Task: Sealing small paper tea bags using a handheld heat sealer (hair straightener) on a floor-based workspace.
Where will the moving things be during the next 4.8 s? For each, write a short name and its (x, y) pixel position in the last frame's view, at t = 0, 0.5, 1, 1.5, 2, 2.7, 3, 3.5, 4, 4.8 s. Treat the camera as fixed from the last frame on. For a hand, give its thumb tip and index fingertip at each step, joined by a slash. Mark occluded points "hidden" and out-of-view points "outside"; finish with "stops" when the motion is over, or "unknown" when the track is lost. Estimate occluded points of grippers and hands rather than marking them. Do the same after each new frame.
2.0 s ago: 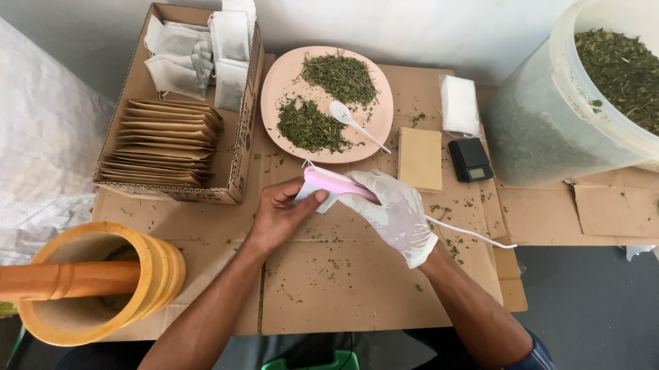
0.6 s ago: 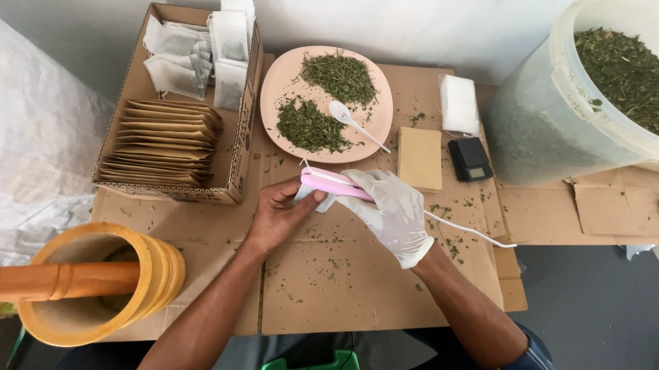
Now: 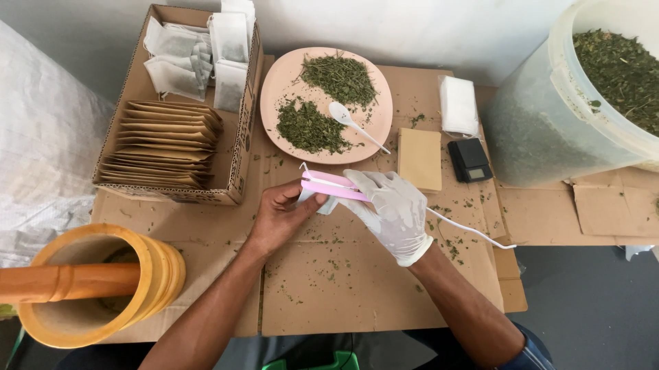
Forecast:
pink hair straightener: (346, 189) (347, 188) (397, 179) (385, 215) (395, 222) stops
white tea bag: (318, 198) (319, 197) (310, 179) (297, 174) (300, 174) (301, 174) (309, 181) (330, 210) stops
brown paper envelope: (419, 159) (419, 159) (419, 159) (419, 159) (419, 159) (421, 158) (431, 152) (377, 180) (335, 205) (333, 210)
left hand: (323, 200)/(328, 195) (322, 199)/(327, 192) (311, 184)/(314, 182) (302, 177)/(303, 175) (305, 177)/(305, 170) (307, 178)/(307, 173) (310, 185)/(312, 176) (331, 216)/(336, 214) (329, 213)/(335, 212) (334, 217)/(340, 215)
right hand: (345, 197)/(347, 176) (341, 197)/(346, 176) (386, 197)/(401, 159) (380, 233)/(388, 199) (426, 186)/(432, 156) (422, 188)/(421, 175) (450, 159)/(448, 152) (402, 167)/(400, 155) (354, 187)/(350, 168) (341, 209)/(338, 196)

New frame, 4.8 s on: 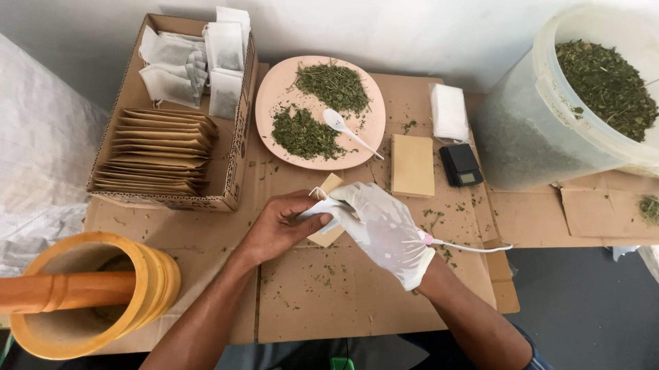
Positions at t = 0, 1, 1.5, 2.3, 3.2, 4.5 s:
white tea bag: (327, 212) (361, 191) hidden hidden hidden hidden
brown paper envelope: (327, 213) (328, 217) (331, 219) (337, 216) (336, 223) (344, 235)
left hand: (328, 220)/(334, 218) (318, 226)/(320, 227) (322, 227)/(321, 230) (344, 236)/(346, 202) (340, 241)/(349, 207) (345, 249)/(356, 202)
right hand: (335, 212)/(332, 200) (372, 185)/(363, 182) (355, 209)/(347, 204) (341, 217)/(347, 214) (343, 219)/(345, 215) (359, 236)/(351, 225)

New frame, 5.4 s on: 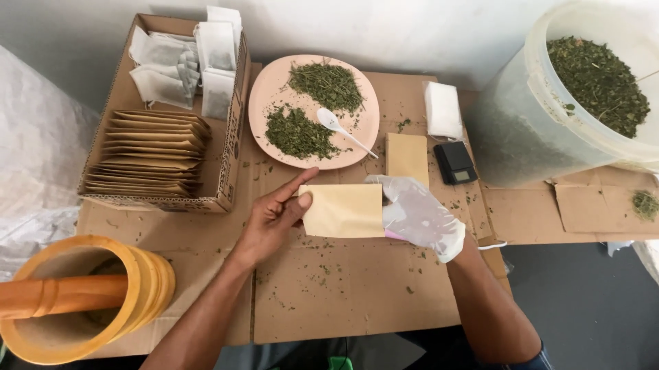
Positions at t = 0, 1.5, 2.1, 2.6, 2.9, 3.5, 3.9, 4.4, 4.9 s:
white tea bag: hidden hidden (373, 204) (366, 205) (365, 205) (354, 195) (353, 190) (340, 191) (337, 198)
brown paper envelope: (342, 210) (347, 227) (321, 212) (324, 218) (325, 219) (324, 215) (323, 214) (315, 207) (311, 206)
left hand: (301, 200)/(308, 173) (352, 253)/(362, 198) (334, 233)/(319, 179) (337, 237)/(319, 186) (339, 240)/(320, 186) (342, 239)/(315, 183) (339, 241)/(315, 179) (339, 228)/(301, 174) (332, 217)/(302, 173)
right hand: (366, 215)/(355, 186) (365, 222)/(347, 190) (385, 205)/(387, 183) (374, 200)/(375, 182) (373, 199)/(374, 183) (352, 190)/(355, 169) (343, 212)/(374, 130) (338, 208)/(358, 142) (325, 211)/(332, 209)

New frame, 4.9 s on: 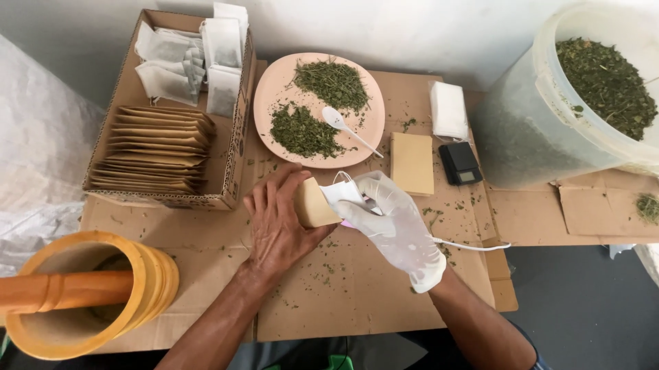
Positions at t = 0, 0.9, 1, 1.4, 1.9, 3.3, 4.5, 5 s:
white tea bag: (343, 196) (330, 203) (327, 206) (329, 205) hidden hidden hidden hidden
brown paper envelope: (316, 205) (312, 207) (310, 208) (315, 212) (313, 213) (321, 205) (306, 162) (313, 168)
left hand: (337, 216)/(308, 171) (330, 215)/(309, 181) (333, 213)/(310, 181) (328, 219)/(315, 187) (324, 214)/(310, 192) (316, 223)/(318, 213) (302, 166)/(303, 155) (307, 172)/(308, 157)
right hand: (331, 210)/(337, 208) (328, 218)/(319, 221) (325, 221)/(316, 224) (313, 239)/(302, 215) (312, 237)/(311, 223) (333, 225)/(323, 199) (360, 135)/(367, 111) (341, 163)/(336, 139)

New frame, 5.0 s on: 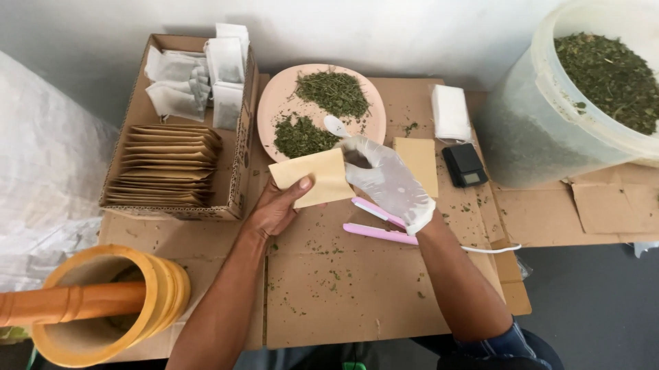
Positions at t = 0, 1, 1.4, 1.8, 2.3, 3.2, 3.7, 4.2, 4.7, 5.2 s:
brown paper envelope: (313, 178) (303, 173) (303, 176) (313, 178) (332, 186) (338, 193) (340, 196) (340, 197) (342, 210) (339, 218)
left hand: (308, 182)/(309, 168) (304, 180)/(304, 164) (309, 187)/(308, 169) (312, 196)/(312, 177) (322, 212)/(326, 168) (327, 202)/(337, 185) (331, 213)/(336, 181) (335, 212)/(339, 176) (338, 230)/(349, 204) (344, 217)/(360, 187)
right hand: (338, 173)/(333, 149) (325, 192)/(320, 170) (325, 192)/(331, 164) (323, 190)/(335, 166) (348, 192)/(349, 181) (354, 200)/(353, 194) (354, 204)/(364, 193) (357, 212)/(370, 198) (345, 224)/(341, 200) (345, 216)/(345, 205)

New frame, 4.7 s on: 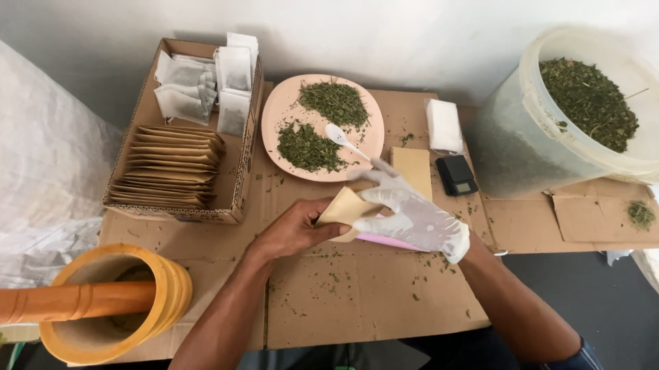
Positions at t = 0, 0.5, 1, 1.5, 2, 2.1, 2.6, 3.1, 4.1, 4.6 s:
brown paper envelope: (345, 213) (343, 221) (341, 215) (342, 216) (349, 215) (346, 216) (346, 224) (350, 211) (340, 196) (341, 195)
left hand: (340, 233)/(352, 208) (349, 220)/(365, 191) (330, 197)/(355, 188) (328, 201)/(349, 204) (327, 201)/(347, 207) (338, 205)/(349, 206) (350, 223)/(354, 211) (344, 220)/(354, 206) (314, 201)/(327, 174) (320, 211)/(330, 195)
right hand: (349, 226)/(345, 203) (349, 218)/(349, 208) (362, 214)/(355, 198) (363, 216)/(362, 207) (357, 216)/(363, 198) (355, 216)/(362, 200) (355, 223)/(363, 214) (354, 221)/(354, 212) (366, 206)/(378, 199) (378, 207)/(378, 194)

